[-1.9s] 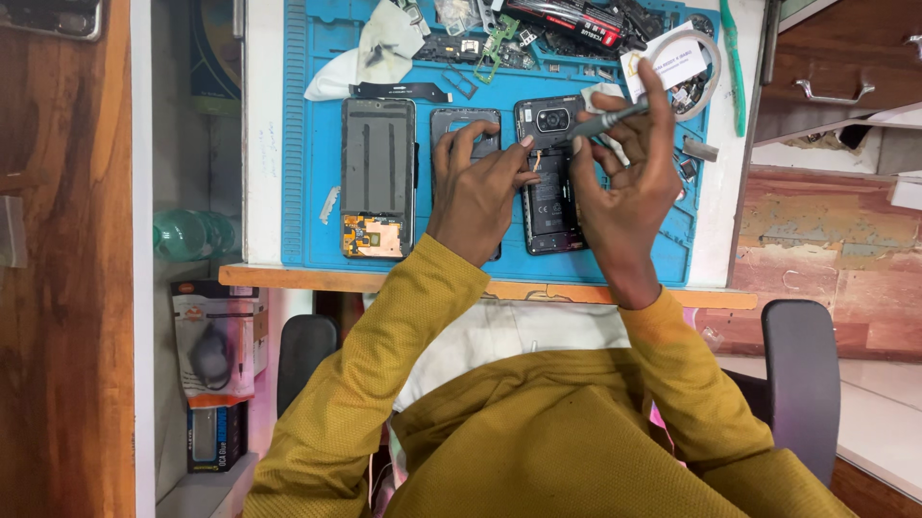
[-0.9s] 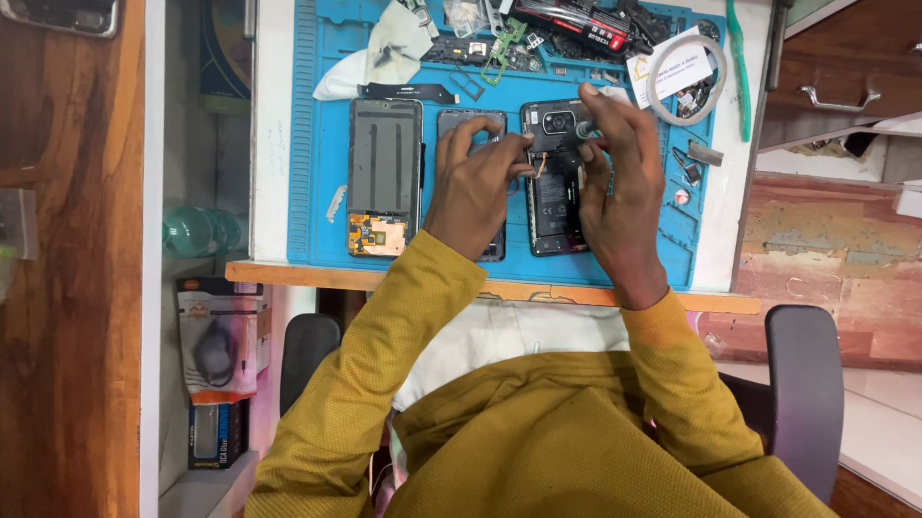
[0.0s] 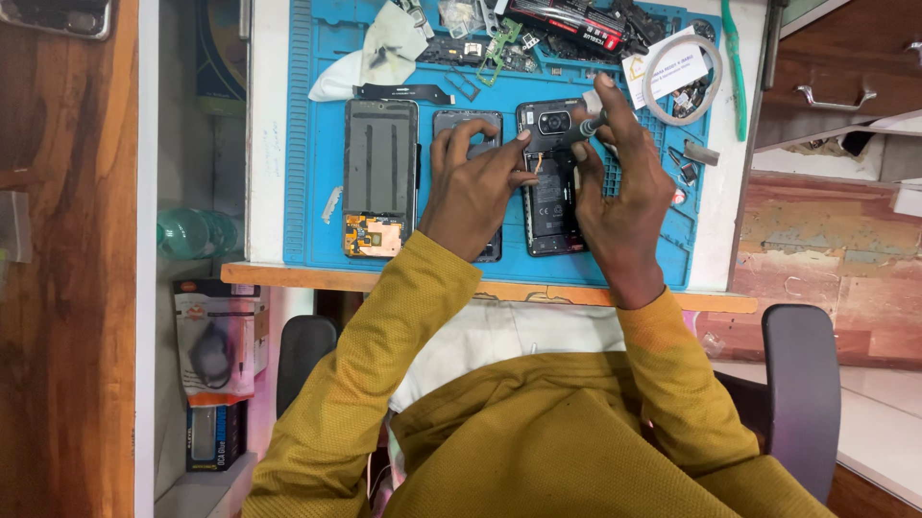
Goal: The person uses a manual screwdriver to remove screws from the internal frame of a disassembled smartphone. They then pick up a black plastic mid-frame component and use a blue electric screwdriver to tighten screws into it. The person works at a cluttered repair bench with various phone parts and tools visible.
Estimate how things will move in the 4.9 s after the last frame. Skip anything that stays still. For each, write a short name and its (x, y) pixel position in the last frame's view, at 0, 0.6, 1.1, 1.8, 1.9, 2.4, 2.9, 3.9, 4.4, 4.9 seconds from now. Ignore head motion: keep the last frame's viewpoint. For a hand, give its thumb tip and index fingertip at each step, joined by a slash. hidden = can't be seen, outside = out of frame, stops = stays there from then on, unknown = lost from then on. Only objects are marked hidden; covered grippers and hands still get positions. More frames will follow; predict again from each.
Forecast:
grey precision screwdriver: (589, 127) (580, 143) (575, 144) (587, 135) (586, 136) (585, 137) (594, 121) (584, 120) (576, 124) (544, 141)
right hand: (583, 143)/(607, 86) (563, 156)/(625, 91) (558, 159)/(620, 90) (572, 144)/(641, 81) (571, 142)/(640, 80) (570, 146)/(638, 81) (579, 129)/(645, 70) (566, 133)/(627, 72) (561, 135)/(618, 76) (552, 152)/(545, 104)

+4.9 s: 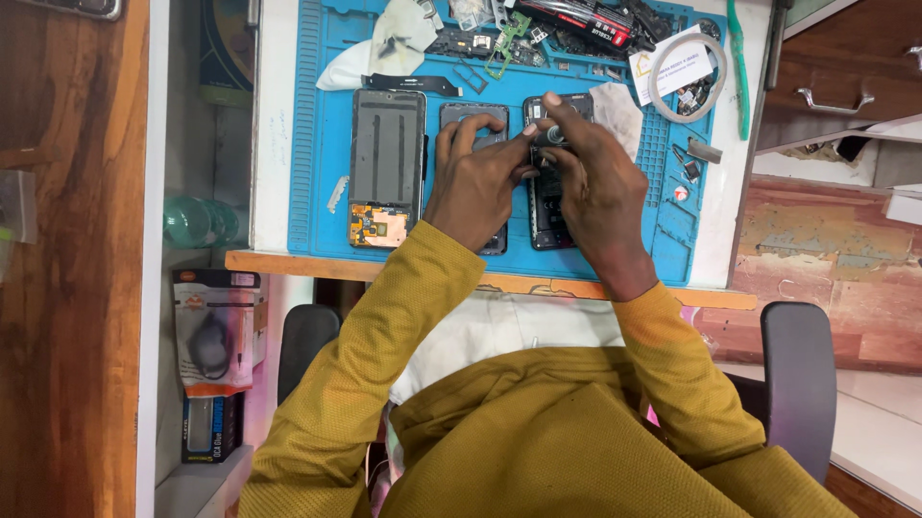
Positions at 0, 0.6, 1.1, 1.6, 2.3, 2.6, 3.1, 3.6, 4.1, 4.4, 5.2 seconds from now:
grey precision screwdriver: (553, 135) (557, 129) (586, 123) (578, 134) (625, 119) (627, 121) (629, 122) (627, 117) (593, 125) (600, 119) (600, 113)
left hand: (521, 165)/(535, 125) (495, 122)/(488, 117) (525, 156)/(515, 149) (525, 159)/(522, 156) (538, 175)/(523, 166) stops
right hand: (559, 147)/(556, 98) (556, 146)/(555, 92) (577, 133)/(637, 74) (575, 143)/(630, 85) (608, 126)/(681, 78) (606, 128)/(682, 79) (610, 133)/(687, 81) (605, 130)/(680, 79) (587, 140)/(613, 89) (606, 132)/(619, 75) (601, 130)/(613, 76)

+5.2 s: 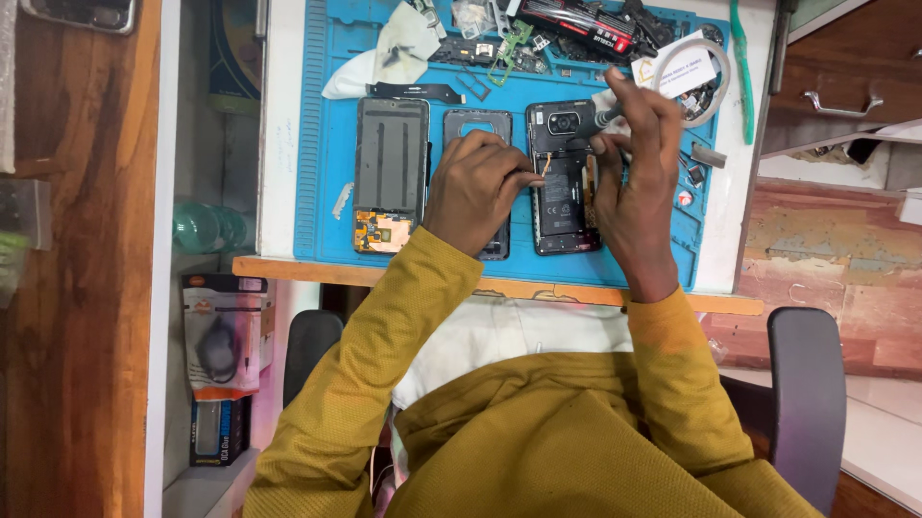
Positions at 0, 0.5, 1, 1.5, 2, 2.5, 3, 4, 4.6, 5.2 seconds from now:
grey precision screwdriver: (602, 118) (595, 125) (594, 146) (589, 146) (617, 136) (668, 77) (661, 82) (645, 84) (617, 88) (626, 78)
left hand: (542, 182)/(525, 176) (539, 181)/(523, 170) (539, 177)/(526, 165) (538, 176)/(527, 164) (536, 174)/(529, 170) (543, 184)/(528, 171) (542, 185)/(534, 157) (545, 187)/(535, 162) (545, 186)/(530, 168) (473, 114)/(476, 129)
right hand: (604, 135)/(615, 82) (586, 146)/(612, 90) (572, 161)/(649, 99) (570, 162)/(643, 98) (590, 149)/(685, 88) (646, 82)/(739, 31) (638, 87)/(733, 31) (626, 93)/(697, 35) (632, 100)/(631, 46) (636, 91)/(646, 33)

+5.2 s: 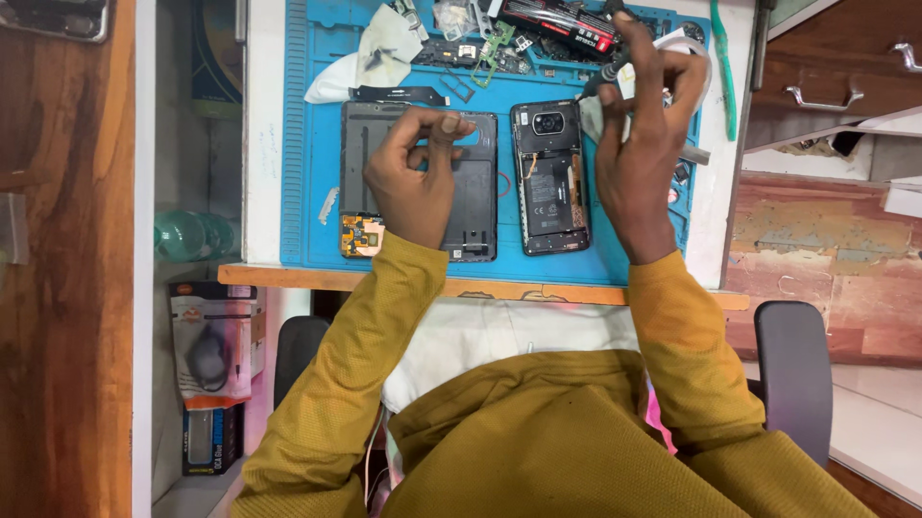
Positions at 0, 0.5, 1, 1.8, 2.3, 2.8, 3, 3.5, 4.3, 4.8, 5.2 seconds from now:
grey precision screwdriver: (606, 72) (603, 75) (606, 76) (574, 114) (573, 116) (632, 73) (625, 70) (617, 75) (580, 79) (587, 75) (581, 79)
left hand: (455, 113)/(459, 128) (496, 139)/(489, 137) (517, 164)/(500, 157) (518, 165)/(503, 156) (517, 163)/(507, 156) (519, 170)/(504, 163) (517, 170)/(503, 165) (520, 170)/(500, 171) stops
right hand: (617, 85)/(624, 26) (582, 87)/(611, 26) (605, 95)/(635, 31) (555, 132)/(625, 52) (554, 135)/(618, 56) (606, 81)/(694, 21) (599, 82)/(682, 25) (591, 83)/(669, 28) (591, 93)/(586, 35) (583, 90)/(602, 30) (586, 89)/(584, 34)

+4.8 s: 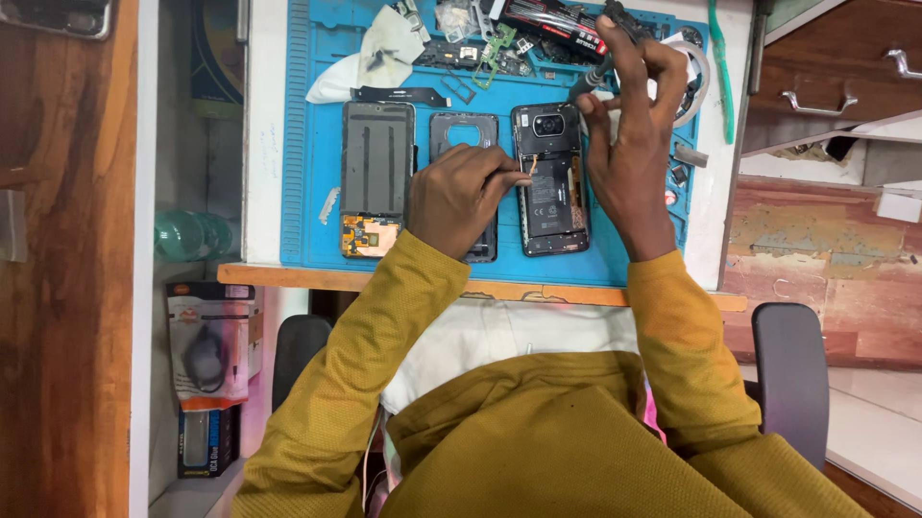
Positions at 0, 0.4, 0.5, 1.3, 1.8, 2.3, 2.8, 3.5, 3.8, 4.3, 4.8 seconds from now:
grey precision screwdriver: (592, 79) (585, 83) (589, 79) (631, 78) (579, 113) (577, 115) (578, 114) (591, 110) (599, 61) (574, 70) (546, 74)
left hand: (531, 177)/(504, 177) (529, 174)/(506, 173) (527, 174)/(505, 171) (526, 172)/(505, 167) (527, 174)/(507, 164) (525, 172)/(509, 164) (516, 167)/(512, 159) (520, 168)/(504, 163) (523, 171)/(510, 169) (527, 172)/(506, 171) (523, 173)/(501, 170)
right hand: (587, 94)/(607, 36) (589, 94)/(589, 39) (576, 99)/(600, 32) (592, 94)/(683, 38) (563, 128)/(626, 44) (564, 129)/(626, 44) (562, 130)/(622, 54) (579, 118)/(648, 47) (583, 69)/(659, 2) (558, 83)/(611, 20) (541, 91)/(550, 28)

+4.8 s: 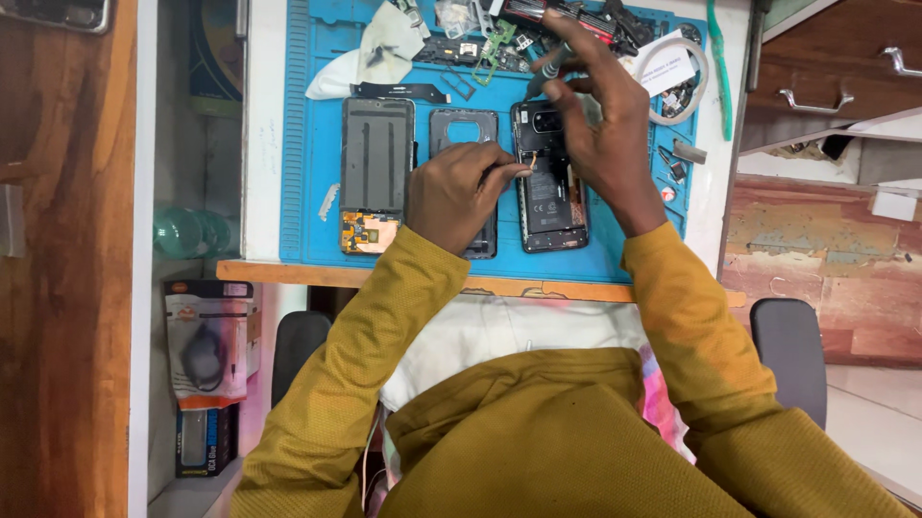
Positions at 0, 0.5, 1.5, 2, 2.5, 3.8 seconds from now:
grey precision screwdriver: (549, 70) (543, 74) (606, 56) (576, 130) (572, 133) (564, 91)
left hand: (525, 170)/(503, 167) (521, 165)/(508, 164) (517, 166)/(501, 166) (528, 169)/(511, 165) (523, 167)/(508, 165) (529, 173)/(515, 143)
right hand: (543, 87)/(553, 24) (543, 84)/(540, 33) (586, 67)/(668, 12) (561, 141)/(626, 81) (554, 144)/(618, 81) (580, 98)/(576, 44)

